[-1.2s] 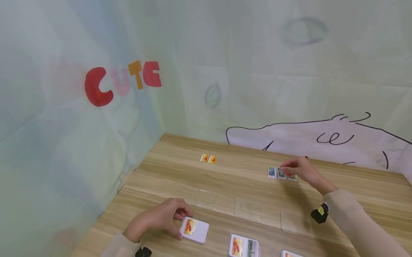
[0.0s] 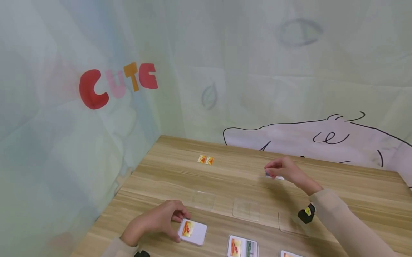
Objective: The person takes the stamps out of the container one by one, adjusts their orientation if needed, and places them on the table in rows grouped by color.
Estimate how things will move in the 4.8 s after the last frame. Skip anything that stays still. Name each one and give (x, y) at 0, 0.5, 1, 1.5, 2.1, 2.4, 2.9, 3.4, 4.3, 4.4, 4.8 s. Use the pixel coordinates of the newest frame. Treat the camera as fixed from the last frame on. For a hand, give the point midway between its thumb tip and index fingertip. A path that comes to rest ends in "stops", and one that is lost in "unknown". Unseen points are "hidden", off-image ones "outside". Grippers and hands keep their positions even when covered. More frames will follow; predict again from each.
right hand: (257, 169) (252, 170) (247, 171) (240, 174) (229, 177) (226, 178) (216, 183) (210, 188) (199, 195) (198, 195) (195, 197)

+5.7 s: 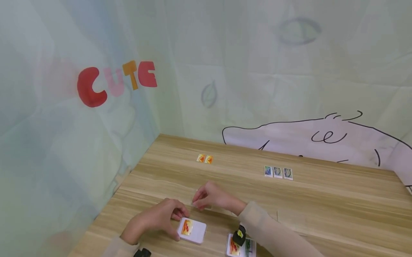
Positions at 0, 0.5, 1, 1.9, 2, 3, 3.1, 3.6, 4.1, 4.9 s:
right hand: (186, 203) (184, 208) (183, 212) (182, 217) (182, 218) (182, 218) (182, 218) (183, 218) (181, 220) (182, 223)

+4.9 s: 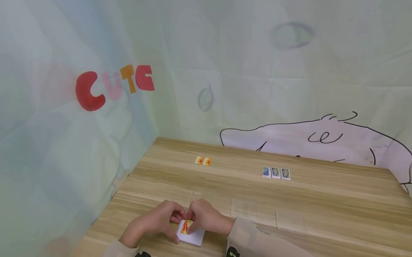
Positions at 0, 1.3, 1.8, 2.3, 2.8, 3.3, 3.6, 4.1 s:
right hand: (181, 225) (180, 228) (181, 228) (181, 227) (181, 224) (182, 219) stops

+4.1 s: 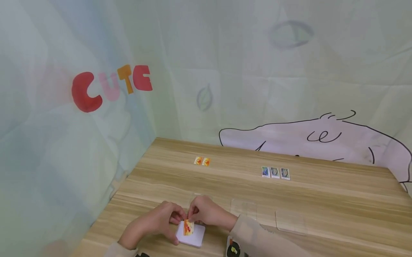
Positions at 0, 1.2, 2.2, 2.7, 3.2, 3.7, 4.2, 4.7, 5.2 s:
orange and yellow postage stamp: (189, 227) (194, 211) (207, 189) (211, 185) (215, 180) (216, 176) (218, 172) (219, 167) (218, 165)
right hand: (182, 217) (189, 202) (202, 183) (206, 178) (210, 174) (212, 170) (213, 166) (213, 163) (213, 161)

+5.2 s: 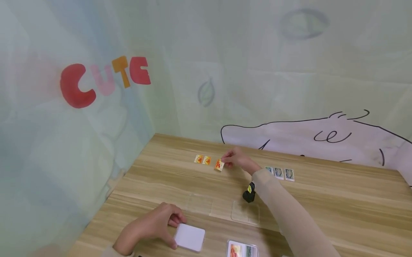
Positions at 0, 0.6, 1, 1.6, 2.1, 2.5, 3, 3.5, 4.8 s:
left hand: (174, 232) (174, 233) (174, 232) (174, 233) (174, 233) (174, 234) (174, 234) (174, 235) (191, 225)

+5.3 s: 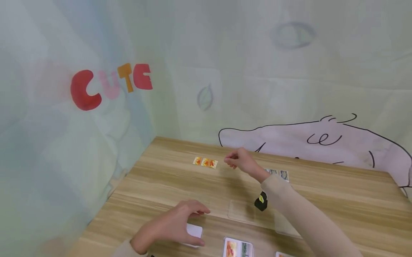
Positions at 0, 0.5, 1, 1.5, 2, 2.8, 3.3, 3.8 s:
left hand: (200, 225) (211, 232) (218, 237) (222, 239) (224, 241) (225, 246) stops
right hand: (218, 160) (223, 165) (230, 177) (236, 193) (242, 206) (248, 223) (248, 228) (244, 231)

